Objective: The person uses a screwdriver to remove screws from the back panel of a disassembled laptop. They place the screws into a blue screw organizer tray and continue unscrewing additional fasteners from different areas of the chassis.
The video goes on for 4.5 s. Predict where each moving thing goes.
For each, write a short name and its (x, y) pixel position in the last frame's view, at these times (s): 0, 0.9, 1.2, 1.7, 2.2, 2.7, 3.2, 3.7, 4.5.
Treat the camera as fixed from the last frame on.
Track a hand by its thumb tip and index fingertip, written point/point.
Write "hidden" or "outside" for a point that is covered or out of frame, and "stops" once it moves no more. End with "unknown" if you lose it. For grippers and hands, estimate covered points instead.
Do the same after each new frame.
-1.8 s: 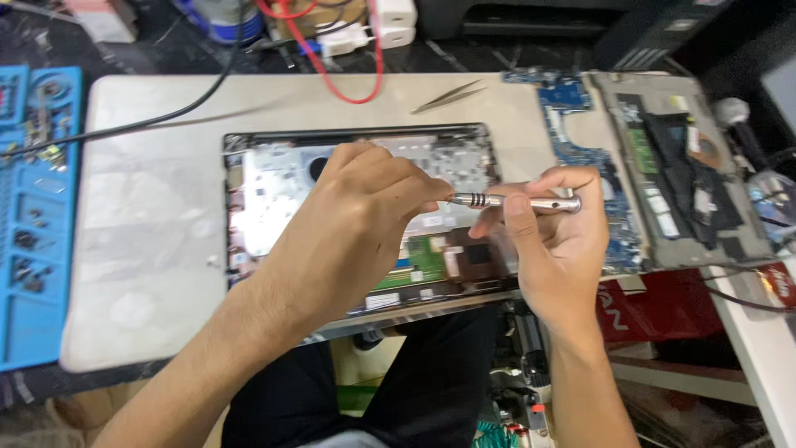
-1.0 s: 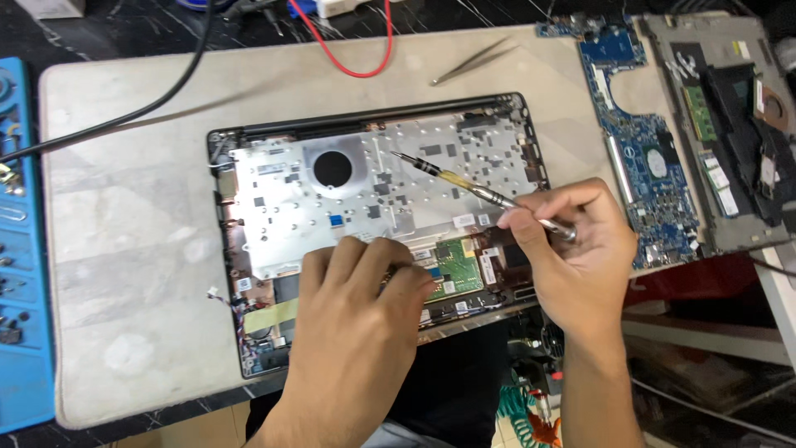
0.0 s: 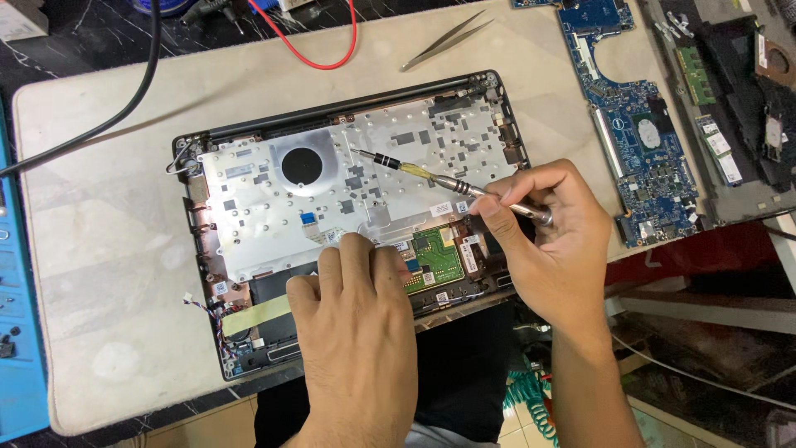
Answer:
silver precision screwdriver with yellow tape: (450, 183) (456, 183) (463, 174) stops
left hand: (387, 279)/(394, 275) (367, 233)/(413, 247) (382, 228)/(423, 236) (409, 239)/(410, 256) (395, 247)/(406, 266) (385, 248)/(407, 257) (385, 253)/(407, 252) (374, 226)/(414, 244) (411, 292)/(422, 262)
right hand: (479, 200)/(508, 200) (484, 196)/(511, 200) (495, 189)/(518, 196) stops

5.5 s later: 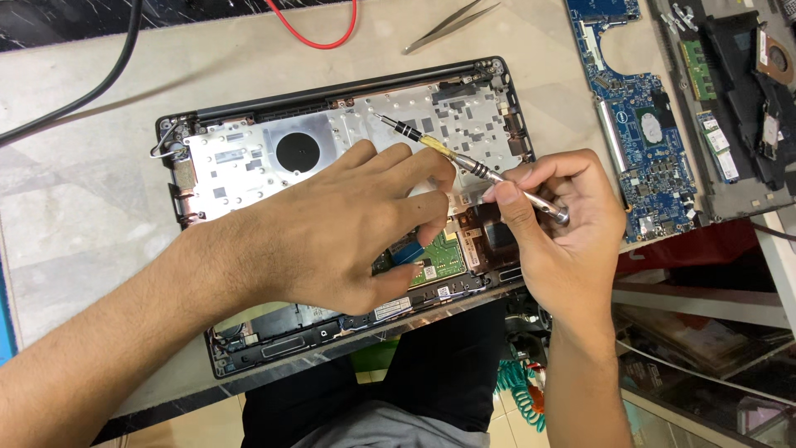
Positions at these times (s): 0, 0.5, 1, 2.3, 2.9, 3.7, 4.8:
silver precision screwdriver with yellow tape: (473, 167) (474, 167) (474, 164) (474, 196) (340, 232) (323, 238) (316, 240)
left hand: (413, 275)/(413, 245) (408, 266)/(415, 245) (350, 212)/(371, 213) (172, 279)/(185, 222) (145, 296)/(145, 213) (139, 292)/(137, 213) (142, 291)/(142, 218)
right hand: (502, 182)/(528, 186) (501, 185)/(527, 186) (502, 182)/(531, 181) (507, 189)/(545, 177) (362, 210)/(386, 187) (333, 217)/(364, 182) (320, 224)/(341, 182)

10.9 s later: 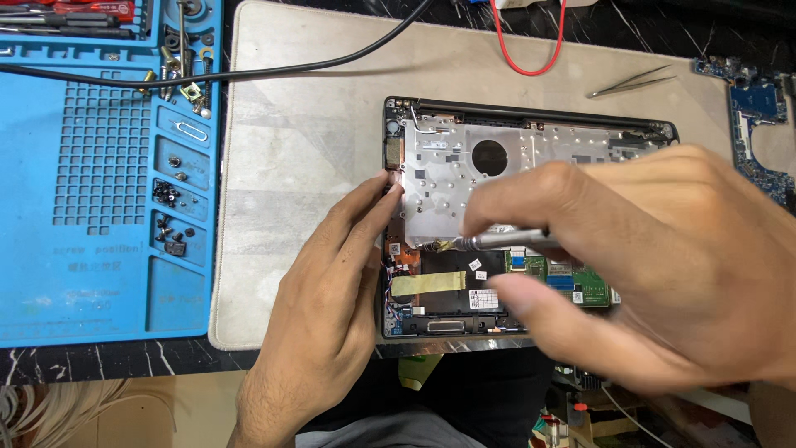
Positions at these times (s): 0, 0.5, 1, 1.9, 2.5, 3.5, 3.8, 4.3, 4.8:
silver precision screwdriver with yellow tape: (498, 239) (506, 242) (501, 247) (510, 246) (509, 247) (525, 230) (594, 214) (550, 234) (559, 214)
tiny laptop screw: hidden hidden hidden hidden hidden hidden (447, 229) (424, 241) (421, 227)
left hand: (371, 251)/(397, 188) (370, 253)/(398, 189) (369, 254)/(397, 187) (370, 255)/(399, 188) (369, 254)/(399, 188) (377, 252)/(399, 185) (391, 254)/(404, 195) (381, 260)/(419, 224) (397, 256)/(396, 222)
right hand: (482, 285)/(482, 218) (531, 263)/(479, 218) (485, 253)/(472, 221) (522, 265)/(477, 222) (504, 286)/(484, 230) (526, 238)/(538, 182) (650, 196)/(672, 179) (592, 229)/(607, 206) (633, 183)/(642, 183)

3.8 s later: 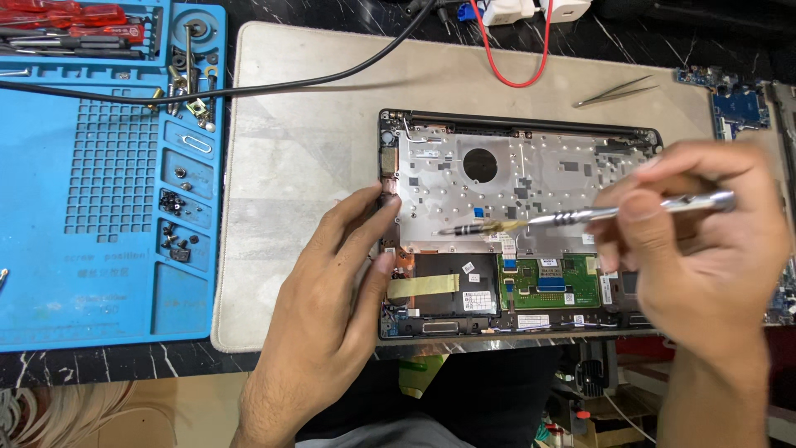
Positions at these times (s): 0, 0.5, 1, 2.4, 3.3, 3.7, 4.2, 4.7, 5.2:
silver precision screwdriver with yellow tape: (577, 217) (536, 236) (545, 217) (381, 234) (402, 215) (405, 215) (406, 216) stops
tiny laptop screw: (439, 233) (417, 245) (415, 232) (212, 275) hidden hidden hidden hidden hidden
left hand: (384, 256)/(396, 200) (376, 263)/(411, 228) (389, 259)/(389, 226) (133, 287)/(168, 283) (177, 218)/(184, 216) (125, 252)/(180, 202) (126, 255)/(183, 212) (114, 251)/(169, 206) (120, 252)/(185, 215)
right hand: (628, 198)/(649, 182) (575, 230)/(589, 209) (614, 186)/(622, 186) (425, 196)/(449, 184) (445, 180)/(468, 173) (446, 180)/(470, 172) (448, 181)/(471, 174) (451, 181)/(473, 174) (454, 179)/(477, 171)

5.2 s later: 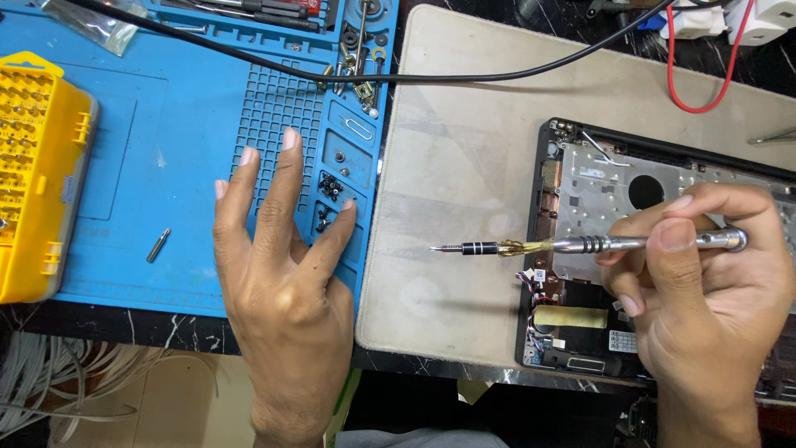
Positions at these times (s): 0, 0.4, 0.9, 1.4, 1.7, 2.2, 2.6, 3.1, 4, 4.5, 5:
silver precision screwdriver with yellow tape: (587, 244) (591, 247) (536, 232) (536, 225) (546, 226) (543, 228) (543, 229) (616, 217) (733, 261) (719, 264) (650, 249)
left hand: (287, 238)/(353, 209) (275, 239)/(341, 202) (287, 234)/(348, 208) (289, 256)/(354, 194) (286, 267)/(351, 193) (289, 258)/(349, 198) (295, 258)/(354, 199) (294, 269)/(350, 211) (563, 260)/(588, 230) (558, 258)/(582, 231) (538, 267)/(581, 230)
right hand: (668, 221)/(684, 213) (669, 229)/(676, 223) (585, 229)/(589, 221) (586, 223)/(588, 221) (593, 226)/(594, 224) (594, 224)/(596, 223) (595, 226)/(595, 225) (683, 218)/(679, 224) outside (766, 261)/(795, 265) (650, 202)/(678, 185)

